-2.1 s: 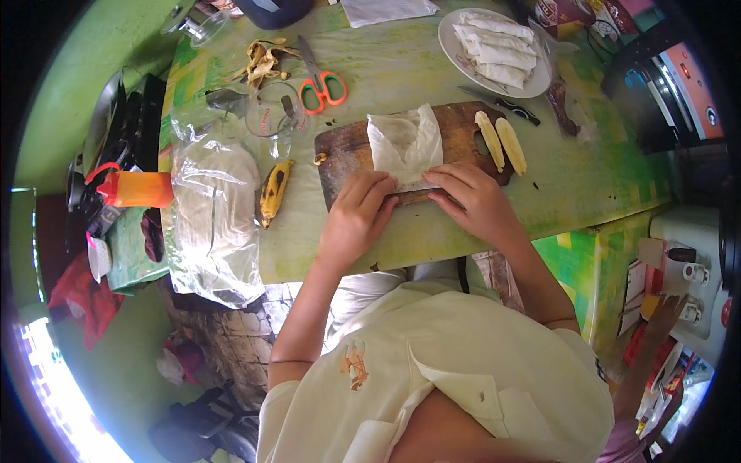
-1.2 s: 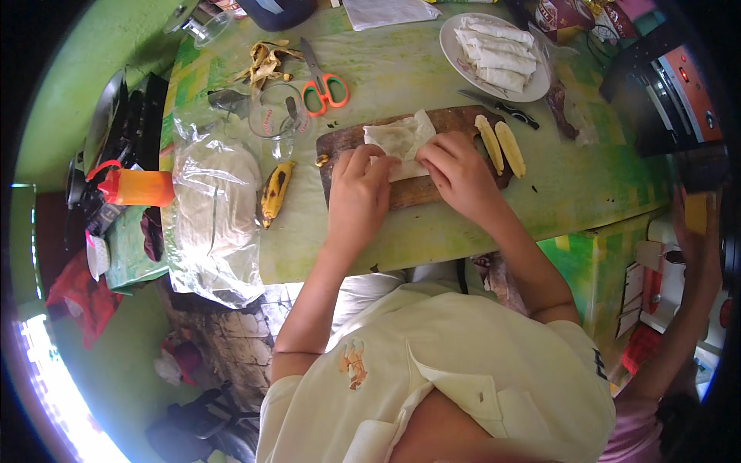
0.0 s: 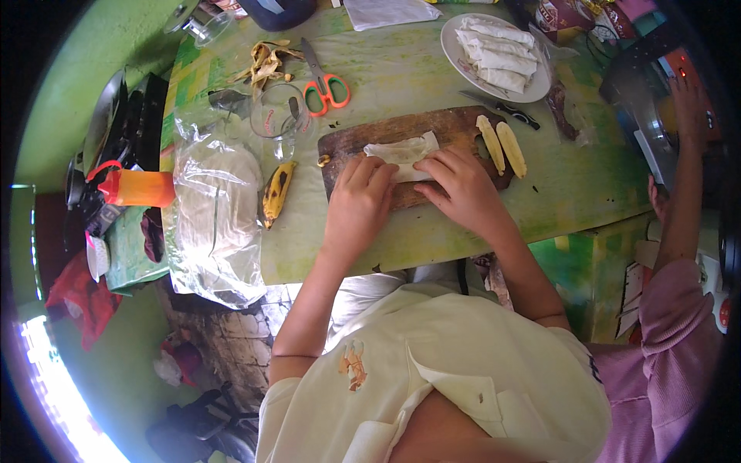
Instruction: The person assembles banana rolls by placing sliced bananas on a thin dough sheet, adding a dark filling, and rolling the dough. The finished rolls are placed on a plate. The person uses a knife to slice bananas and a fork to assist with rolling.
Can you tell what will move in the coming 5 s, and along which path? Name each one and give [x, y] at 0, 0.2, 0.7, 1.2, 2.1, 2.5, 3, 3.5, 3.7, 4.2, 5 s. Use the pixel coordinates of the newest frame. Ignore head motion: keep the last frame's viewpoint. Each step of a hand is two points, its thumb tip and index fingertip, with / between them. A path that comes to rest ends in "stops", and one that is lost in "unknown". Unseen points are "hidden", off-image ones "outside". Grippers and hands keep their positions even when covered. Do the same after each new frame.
white banana roll: [403, 157] [403, 160] [403, 159] [407, 165] [410, 154] [407, 157] [416, 170] [413, 166] [409, 163] [429, 183] [437, 191]
left hand: [389, 185]/[395, 170] [387, 185]/[394, 170] [386, 189]/[395, 169] [387, 183]/[389, 169] [399, 166]/[397, 150] [409, 166]/[409, 156] [407, 175]/[414, 164] [415, 180]/[412, 162] [412, 179]/[411, 162] [417, 198]/[424, 174] [412, 205]/[421, 186]
right hand: [424, 185]/[423, 169] [422, 185]/[422, 168] [422, 182]/[421, 166] [427, 179]/[423, 165] [427, 155]/[425, 130] [430, 169]/[430, 155] [425, 173]/[428, 164] [426, 171]/[426, 163] [416, 185]/[413, 173] [419, 213]/[419, 179] [449, 223]/[463, 171]

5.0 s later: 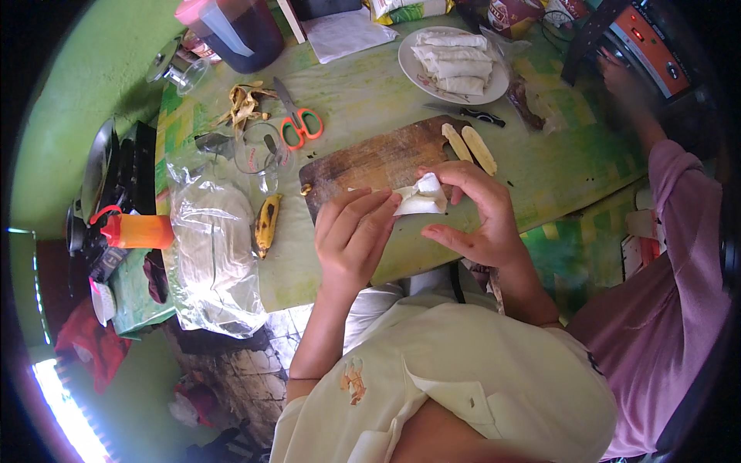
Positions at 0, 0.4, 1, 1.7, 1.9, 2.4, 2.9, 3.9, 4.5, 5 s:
white banana roll: [408, 200] [401, 202] [401, 200] [408, 206] [404, 207] [395, 191] [371, 189] [369, 201] [364, 201] [374, 206]
left hand: [389, 218]/[393, 198] [386, 219]/[390, 200] [387, 217]/[389, 198] [395, 221]/[396, 207] [396, 222]/[392, 202] [364, 210]/[378, 191] [365, 211]/[362, 193] [370, 210]/[374, 196] [364, 207]/[364, 192] [367, 215]/[364, 193]
right hand: [424, 228]/[426, 177] [422, 214]/[416, 192] [420, 210]/[427, 185] [420, 215]/[420, 192] [415, 221]/[410, 200] [422, 213]/[412, 206] [414, 236]/[413, 201] [388, 230]/[371, 208] [388, 258]/[374, 231] [388, 229]/[390, 196]

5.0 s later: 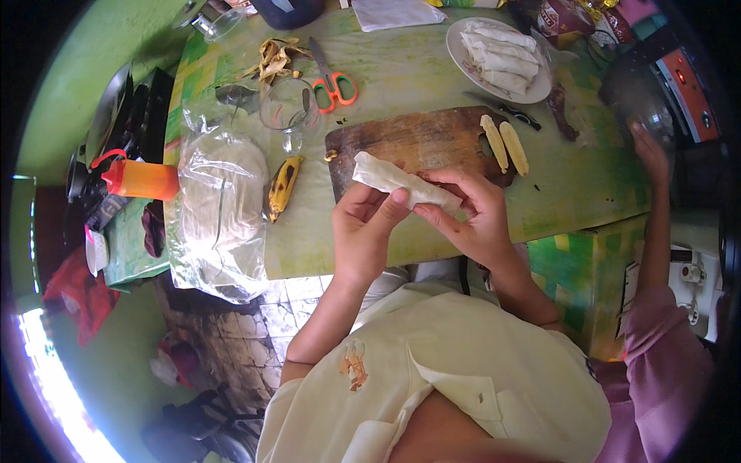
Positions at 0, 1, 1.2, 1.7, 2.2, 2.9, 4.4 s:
white banana roll: [405, 184] [397, 185] [396, 187] [396, 196] [390, 183] [395, 201] [495, 82]
left hand: [398, 193]/[396, 169] [376, 188]/[387, 169] [374, 191]/[385, 168] [367, 187]/[384, 168] [394, 193]/[391, 182] [381, 191]/[382, 173] [473, 77]/[460, 69]
right hand: [416, 210]/[424, 177] [413, 218]/[414, 185] [413, 223]/[419, 179] [431, 208]/[430, 171] [420, 213]/[420, 187] [415, 227]/[413, 199] [511, 85]/[520, 76]

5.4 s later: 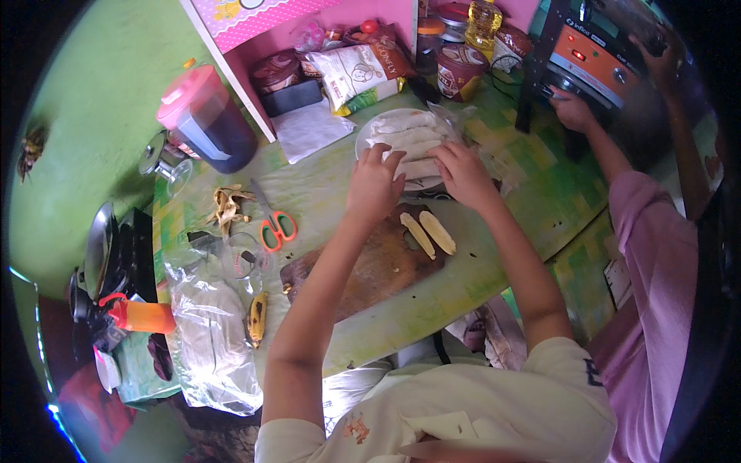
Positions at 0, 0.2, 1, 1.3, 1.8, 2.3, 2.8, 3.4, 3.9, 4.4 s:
left hand: [397, 176]/[399, 154] [376, 181]/[373, 154] [337, 228]/[336, 219] [336, 231]/[335, 220] [340, 235]/[341, 224] [338, 233]/[341, 225] stops
right hand: [438, 163]/[433, 152] [434, 168]/[429, 147] [369, 225]/[378, 219] [389, 237]/[394, 234] [404, 243]/[397, 238] [406, 268]/[405, 264] [435, 247]/[427, 241] [472, 328]/[473, 324] [486, 307]/[488, 303] [470, 310]/[473, 312]

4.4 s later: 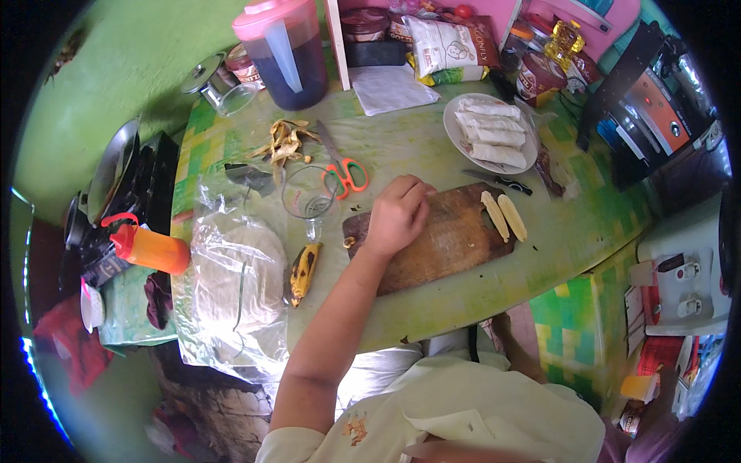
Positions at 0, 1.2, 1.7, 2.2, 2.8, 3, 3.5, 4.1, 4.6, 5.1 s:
left hand: [420, 199]/[430, 191] [421, 201]/[428, 193] [422, 200]/[427, 193] [421, 199]/[428, 193] [420, 189]/[424, 161] [426, 191]/[430, 165] [434, 195]/[437, 168] [451, 202]/[451, 184] stops
right hand: [488, 308]/[489, 311] [464, 292]/[466, 294] [458, 290]/[461, 290] [465, 290]/[469, 287] [517, 320]/[519, 313] [526, 339]/[519, 319] [348, 137]/[338, 147] [242, 206]/[239, 205] [239, 251]/[247, 235] [242, 248]/[244, 232]

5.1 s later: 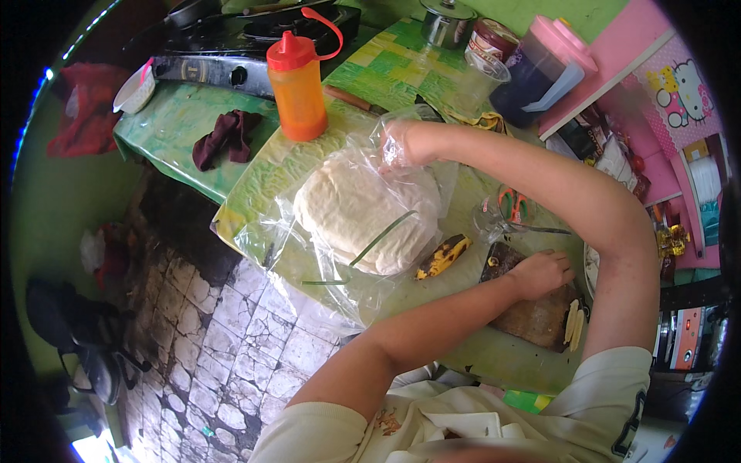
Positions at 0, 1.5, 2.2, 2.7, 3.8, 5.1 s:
round thin dough sheet: [365, 213] [366, 205] [401, 167] [504, 103] [540, 297] [519, 311]
left hand: [555, 286]/[560, 277] [550, 288]/[555, 279] [551, 287]/[555, 279] [545, 282]/[554, 276] [546, 256]/[554, 253] [533, 259]/[539, 255]
right hand: [377, 176]/[388, 164] [382, 185]/[371, 168] [419, 147]/[404, 130] [530, 102]/[514, 74] [519, 333]/[517, 319] [579, 314]/[583, 302]

